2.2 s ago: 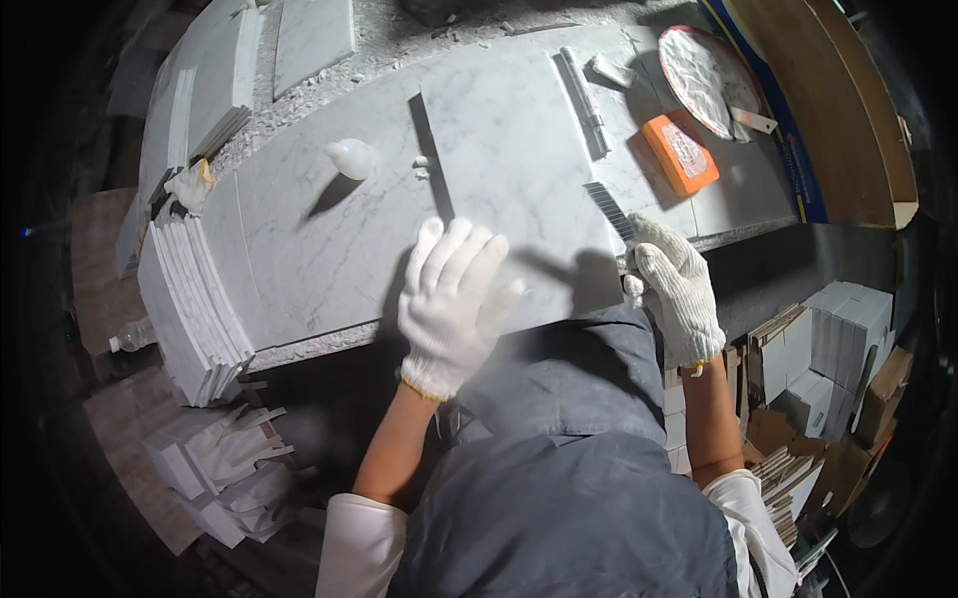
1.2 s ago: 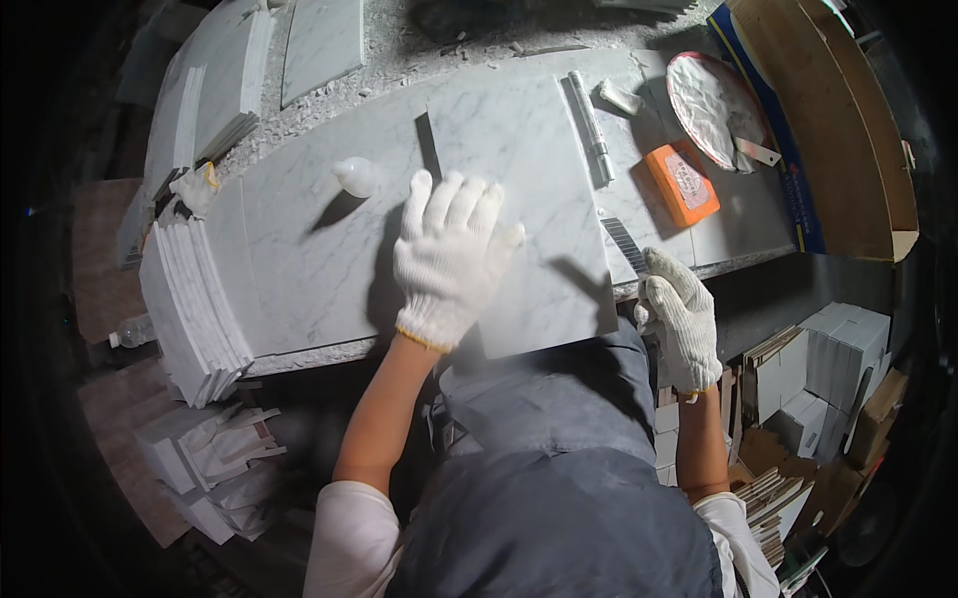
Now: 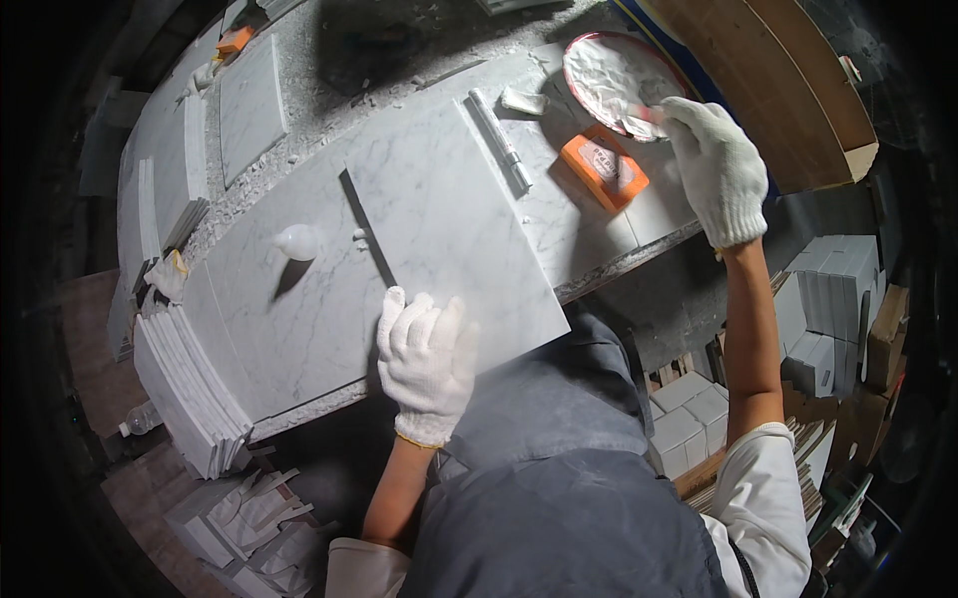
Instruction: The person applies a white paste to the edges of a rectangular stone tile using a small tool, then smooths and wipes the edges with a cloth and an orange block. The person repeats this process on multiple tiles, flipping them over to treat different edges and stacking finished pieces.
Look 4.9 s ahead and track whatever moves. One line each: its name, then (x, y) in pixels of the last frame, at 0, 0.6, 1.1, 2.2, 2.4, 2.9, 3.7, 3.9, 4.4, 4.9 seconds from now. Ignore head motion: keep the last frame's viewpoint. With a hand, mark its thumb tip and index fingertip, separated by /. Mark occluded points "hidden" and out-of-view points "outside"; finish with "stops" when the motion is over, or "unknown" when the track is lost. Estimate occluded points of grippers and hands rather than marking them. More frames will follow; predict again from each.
small grey-white rubbing stone: (521, 103) (513, 104) (504, 102) (421, 196) (405, 222) (419, 243) (553, 263) (572, 165) (542, 102) (561, 113)
left hand: (470, 326)/(457, 306) (401, 325)/(387, 307) (392, 327)/(378, 310) (399, 327)/(384, 310) (402, 326)/(384, 309) (406, 327)/(389, 310) (397, 323)/(381, 309) (387, 325)/(374, 313) (434, 295)/(423, 271) (560, 382)/(572, 321)
right hand: (671, 124)/(668, 110) (536, 126)/(531, 111) (502, 107)/(505, 97) (455, 200)/(432, 186) (429, 237)/(406, 222) (441, 248)/(424, 240) (578, 269)/(554, 251) (594, 187)/(582, 160) (551, 121)/(535, 95) (602, 211)/(594, 180)

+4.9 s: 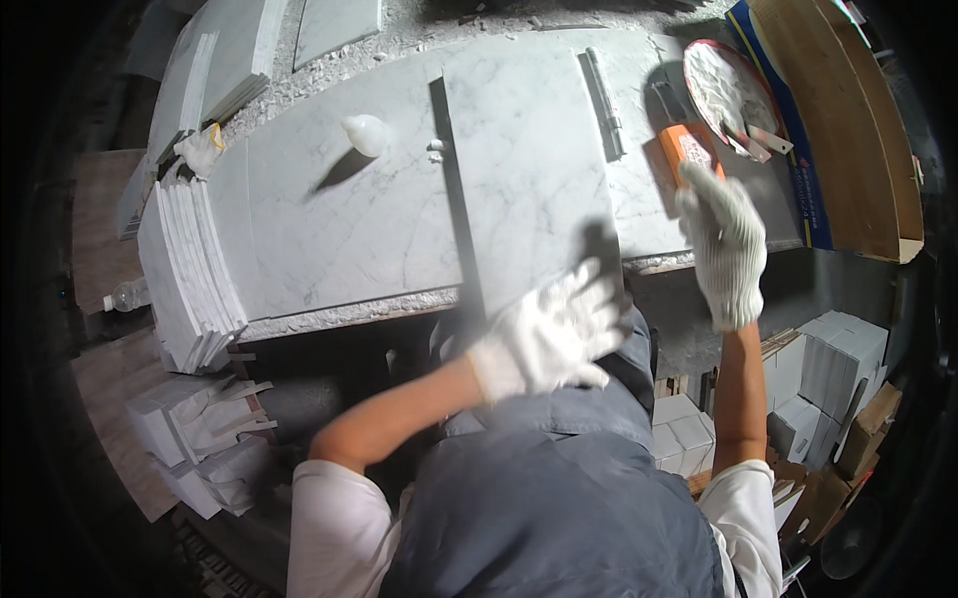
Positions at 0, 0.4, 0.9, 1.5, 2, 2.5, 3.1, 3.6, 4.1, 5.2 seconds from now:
rectangular white marble tile: (530, 179) (531, 186) (523, 185) (507, 163) (520, 151) (545, 149) (554, 170) (567, 181) (546, 152) (515, 194)
orange sanding block: (690, 157) (690, 157) (690, 157) (654, 153) (533, 16) outside (559, 32) (584, 42) (689, 124) (685, 184)
left hand: (593, 356)/(625, 298) (485, 316)/(462, 277) (479, 295)/(442, 263) (461, 261)/(443, 235) (486, 273)/(452, 231) (508, 278)/(479, 254) (520, 275)/(488, 273) (522, 281)/(493, 231) (482, 248)/(450, 203) (462, 276)/(453, 270)
right hand: (687, 201)/(688, 169) (620, 314)/(620, 281) (595, 337)/(602, 298) (647, 205)/(691, 147) (583, 80)/(541, 3) (590, 24)/outside (602, 64)/(558, 12) (639, 60)/outside (679, 186)/(720, 118) (441, 168)/(448, 108)

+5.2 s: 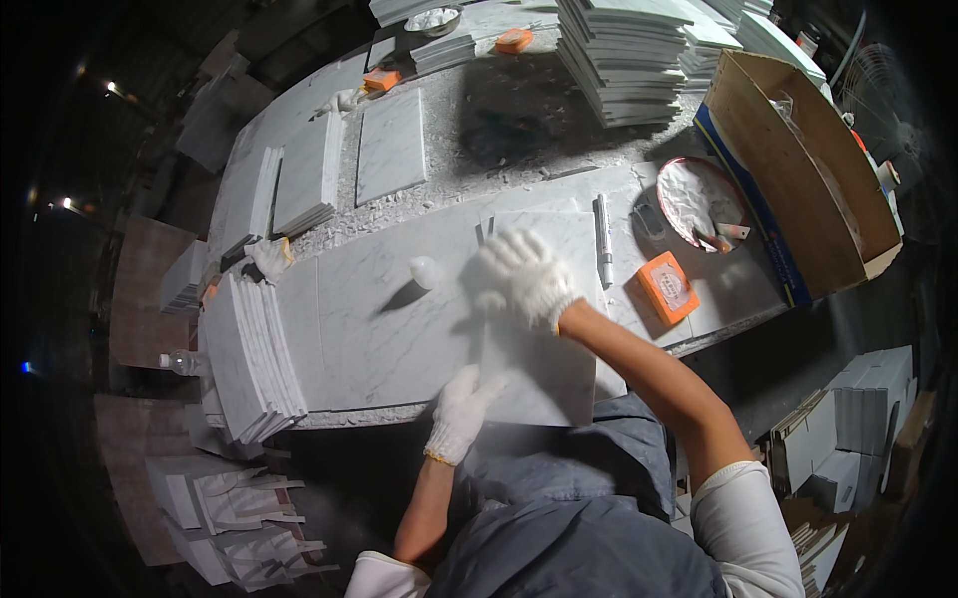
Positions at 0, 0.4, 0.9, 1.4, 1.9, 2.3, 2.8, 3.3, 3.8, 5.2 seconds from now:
rectangular white marble tile: (539, 317) (545, 311) (538, 318) (537, 306) (517, 334) (475, 388) (458, 423) (464, 420) (459, 422) (474, 407)
orange sanding block: (668, 287) (668, 287) (668, 287) (668, 287) (668, 287) (668, 287) (668, 287) (662, 291) (571, 415) (666, 300)
left hand: (499, 383)/(491, 380) (500, 380)/(486, 388) (505, 369)/(487, 379) (495, 362)/(490, 355) (454, 398)/(447, 376) (340, 357)/(357, 332) (382, 322)/(384, 334) (394, 317)/(389, 331) (398, 313)/(388, 327) (435, 279)/(420, 287)
right hand: (480, 298)/(483, 249) (526, 402)/(517, 370) (482, 281)/(484, 255) (535, 260)/(552, 207) (553, 229)/(557, 223) (597, 325)/(578, 331) (580, 416)/(584, 399) (653, 311)/(673, 268) (564, 446)/(551, 396) (579, 452)/(563, 413)

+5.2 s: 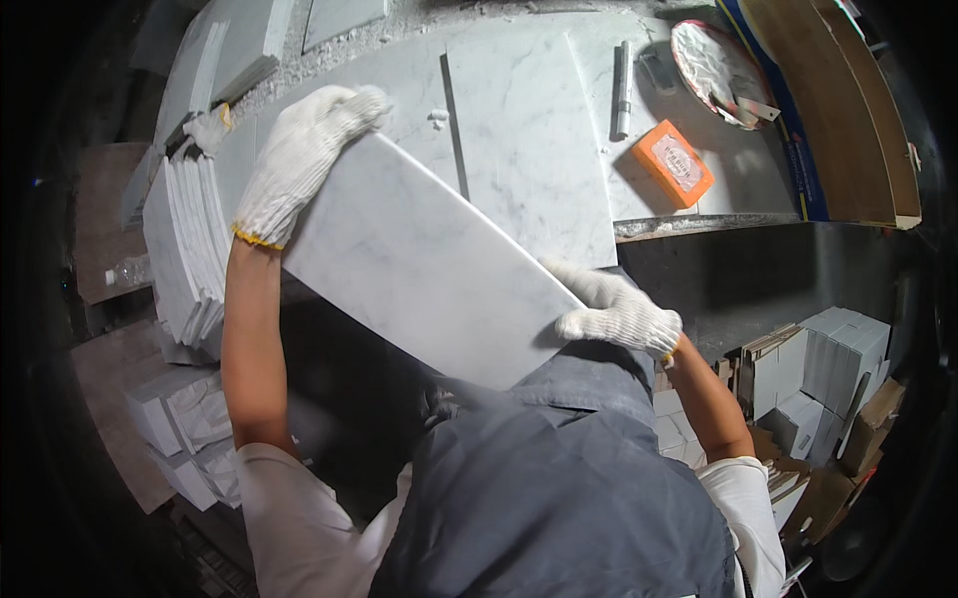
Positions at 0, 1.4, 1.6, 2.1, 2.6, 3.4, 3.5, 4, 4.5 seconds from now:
rectangular white marble tile: (427, 269) (491, 104) stops
thin metal scraper blade: (737, 114) (737, 114) (737, 114) (737, 114) (737, 114) (709, 101) (709, 100) (712, 103) (706, 118)
left hand: (378, 101)/(362, 120) (487, 225)/(458, 180) (474, 225)/(458, 186) (551, 244)/(549, 199) (494, 211)/(489, 185) (501, 220)/(499, 195) stops
right hand: (556, 335)/(536, 283) (552, 253)/(529, 262) (572, 284)/(555, 293) (577, 287)/(567, 302) (757, 138)/(773, 120) (725, 114)/(732, 109) (726, 112)/(732, 108) (731, 118)/(731, 116) (729, 138)/(727, 131)

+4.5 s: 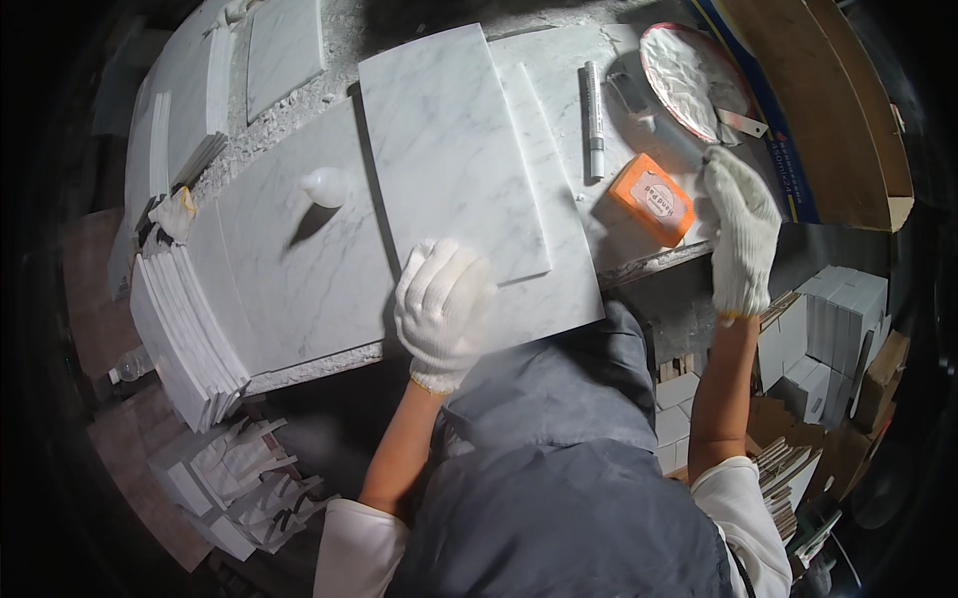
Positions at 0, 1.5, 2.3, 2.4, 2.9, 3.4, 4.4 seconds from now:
thin metal scraper blade: (686, 142) (587, 189) (573, 201) (578, 195) (517, 188) (503, 176) (548, 198)
translucent plastic squeeze bottle: (325, 185) (325, 185) (413, 202) (416, 209) (352, 251) (354, 251) (413, 196)
left hand: (488, 286)/(483, 262) (378, 250)/(349, 240) (438, 211)/(408, 187) (445, 225)/(408, 193) (368, 243)/(348, 229) (371, 242)/(354, 233) (397, 217)/(396, 176)
right hand: (713, 164)/(709, 151) (615, 223)/(591, 193) (603, 242)/(591, 196) (599, 237)/(591, 201) (550, 223)/(535, 190) (538, 212)/(520, 184) (568, 240)/(552, 189)

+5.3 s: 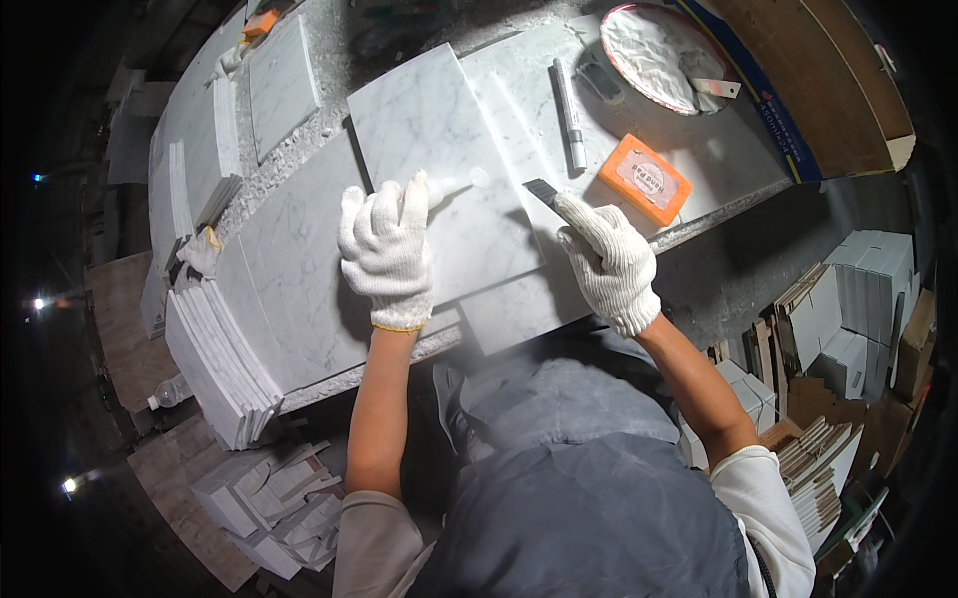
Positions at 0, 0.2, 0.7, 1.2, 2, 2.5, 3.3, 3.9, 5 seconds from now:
thin metal scraper blade: (545, 193) (544, 192) (597, 165) (658, 175) (647, 78) (652, 82) (427, 195) (426, 202) (443, 225)
translucent plastic squeeze bottle: (424, 196) (424, 195) (425, 195) (352, 229) (316, 275) (321, 273) (322, 270) (322, 270) (350, 255)
left hand: (409, 209)/(421, 177) (406, 211)/(421, 177) (408, 208)/(423, 180) (364, 227)/(329, 218) (329, 272)/(306, 270) (335, 268)/(312, 272) (338, 267)/(314, 275) (339, 267)/(314, 275) (367, 257)/(337, 237)
right hand: (567, 237)/(556, 197) (567, 233)/(555, 194) (620, 219)/(614, 170) (674, 211)/(678, 177) (657, 87)/(660, 71) (656, 86)/(654, 66) (455, 216)/(440, 187) (451, 219)/(442, 196) (475, 257)/(449, 224)

